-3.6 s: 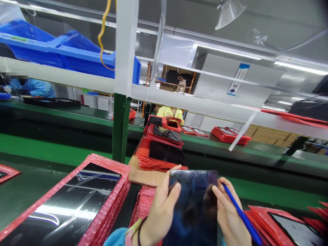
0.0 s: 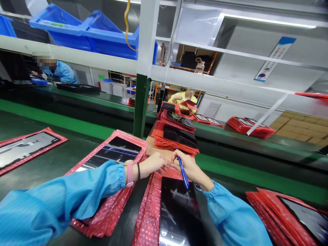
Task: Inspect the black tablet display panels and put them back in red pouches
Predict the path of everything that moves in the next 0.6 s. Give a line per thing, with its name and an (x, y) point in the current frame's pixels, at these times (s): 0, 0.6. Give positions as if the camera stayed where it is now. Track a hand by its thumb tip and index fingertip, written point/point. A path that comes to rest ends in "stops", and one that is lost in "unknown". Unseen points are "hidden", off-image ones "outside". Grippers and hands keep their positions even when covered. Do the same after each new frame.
blue pen: (183, 172) (170, 177)
left hand: (173, 162)/(172, 167) (158, 174)/(158, 176)
right hand: (170, 165)/(173, 163) (161, 174)/(160, 171)

